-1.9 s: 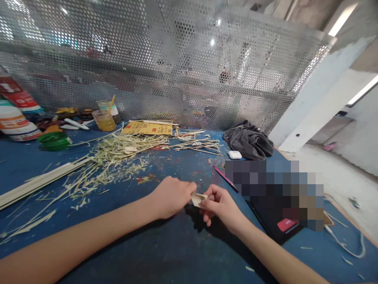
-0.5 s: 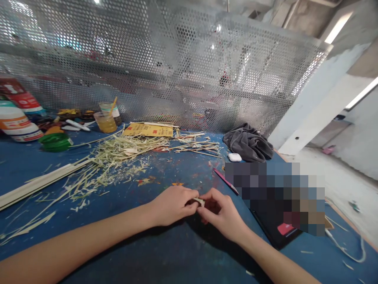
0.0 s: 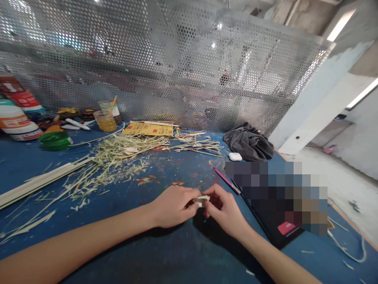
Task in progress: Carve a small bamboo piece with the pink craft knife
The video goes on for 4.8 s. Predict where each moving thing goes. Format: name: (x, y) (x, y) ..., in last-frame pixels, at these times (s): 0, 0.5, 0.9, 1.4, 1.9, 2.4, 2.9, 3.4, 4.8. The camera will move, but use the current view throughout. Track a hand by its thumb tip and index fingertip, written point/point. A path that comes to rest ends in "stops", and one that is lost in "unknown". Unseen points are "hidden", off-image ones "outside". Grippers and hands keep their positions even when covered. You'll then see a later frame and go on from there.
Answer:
small pale bamboo piece: (201, 200) (202, 207) (203, 206) (203, 213) (200, 234) (202, 273) (206, 214) (204, 204) (194, 181)
left hand: (196, 203)/(194, 208) (200, 209)/(191, 211) (200, 207)/(193, 211) (203, 216)/(197, 214) (195, 237)/(187, 231) (191, 274)/(182, 272) (201, 215)/(193, 222) (197, 205)/(194, 208) (187, 176)/(187, 181)
right hand: (203, 202)/(203, 201) (205, 212)/(205, 212) (205, 206)/(208, 213) (204, 215)/(209, 218) (197, 235)/(202, 235) outside/(205, 280) (199, 220)/(215, 227) (204, 198)/(204, 209) (199, 177)/(197, 185)

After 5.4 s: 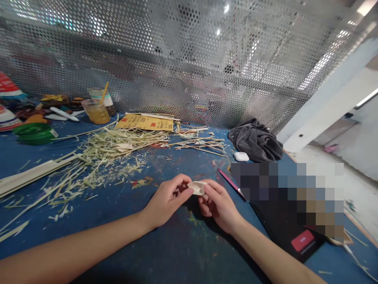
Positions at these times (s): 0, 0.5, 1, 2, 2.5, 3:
small pale bamboo piece: (197, 188) (199, 191) (202, 204) (201, 212) (203, 220) (194, 223)
pink craft knife: (232, 184) (232, 184) (220, 175) (212, 175) (248, 168) (233, 201)
left hand: (194, 187)/(192, 190) (195, 191)/(191, 203) (199, 200)/(208, 199) (200, 203)/(202, 209) (199, 221)/(209, 216) (188, 228)/(198, 222)
right hand: (204, 184)/(197, 188) (204, 186)/(198, 188) (217, 182)/(217, 180) (214, 192)/(211, 175) (250, 171)/(240, 165) (231, 191)/(221, 201)

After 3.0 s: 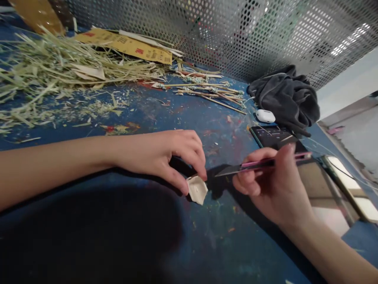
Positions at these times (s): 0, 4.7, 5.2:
pink craft knife: (265, 164) (220, 198) (228, 208)
left hand: (188, 195)/(204, 189) (199, 193)/(203, 190) (198, 196)/(206, 191)
right hand: (282, 144)/(252, 162) (235, 204)/(235, 222) (240, 213)/(234, 236)

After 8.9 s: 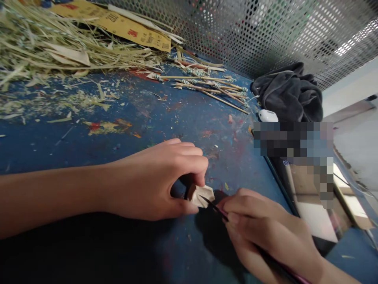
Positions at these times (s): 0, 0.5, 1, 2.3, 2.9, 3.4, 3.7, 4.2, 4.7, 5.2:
small pale bamboo piece: (202, 196) (202, 196) (202, 195) (212, 226) (198, 217) (196, 238) (196, 230) (202, 227) (204, 210) (227, 186)
pink craft knife: (263, 252) (217, 213) (286, 220) (250, 179) stops
left hand: (195, 203)/(196, 193) (195, 199)/(196, 194) (194, 198)/(195, 195) (224, 230)/(187, 234) (223, 176)/(204, 204) (225, 189)/(197, 227) (231, 190)/(198, 224) (228, 188)/(199, 217) (227, 176)/(205, 204) (211, 194)/(227, 179)
right hand: (228, 223)/(233, 258) (229, 227)/(236, 265) (271, 219)/(273, 231) (204, 243)/(204, 260) (177, 235)/(201, 257) (183, 256)/(203, 281) (184, 247)/(195, 264) (190, 238)/(204, 271) (200, 217)/(202, 245) (228, 193)/(213, 197)

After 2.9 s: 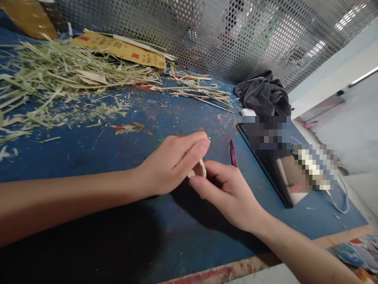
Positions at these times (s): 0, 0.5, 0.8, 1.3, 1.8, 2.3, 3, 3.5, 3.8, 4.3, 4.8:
small pale bamboo piece: (199, 170) (199, 181) (199, 180) (203, 180) (203, 171) (215, 153) (215, 147) (210, 143) (208, 143) (208, 162) (210, 168)
greenish bamboo offcut: hidden hidden hidden hidden hidden hidden (205, 142) (201, 138) (201, 136) (202, 154) (201, 159)
left hand: (210, 143)/(202, 163) (213, 152)/(199, 176) (217, 154)/(200, 177) (217, 157)/(200, 176) (215, 149)/(203, 167) (206, 159)/(215, 149) (211, 150)/(211, 150) (210, 148)/(207, 145) (208, 149)/(204, 148) (204, 166)/(199, 161) (206, 173)/(193, 166)
right hand: (188, 180)/(203, 193) (192, 190)/(205, 204) (192, 190)/(200, 202) (196, 187)/(206, 202) (201, 176)/(204, 192) (215, 154)/(208, 163) (214, 149)/(210, 158) (209, 150)/(204, 148) (212, 151)/(209, 138) (208, 170)/(205, 168) (207, 176)/(207, 172)

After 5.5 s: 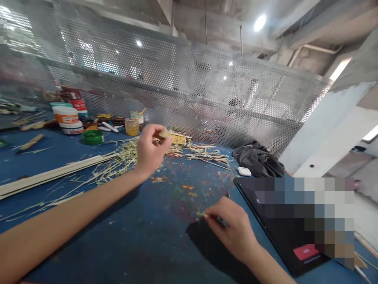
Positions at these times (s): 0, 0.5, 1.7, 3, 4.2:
small pale bamboo piece: (201, 215) (208, 196) (206, 211) hidden (199, 202)
pink craft knife: (228, 196) (228, 196) (239, 227) (235, 204) (235, 204)
yellow-backed sandpaper sheet: (176, 139) (176, 139) (176, 139) (176, 139) (170, 116)
left hand: (171, 139)/(171, 137) (199, 171)/(196, 181) (204, 212)/(209, 213) (198, 205)/(198, 207) (175, 108)/(174, 104)
right hand: (207, 213)/(204, 219) (212, 199)/(206, 195) (223, 195)/(221, 194) (196, 206)/(199, 215) (196, 211)/(200, 205)

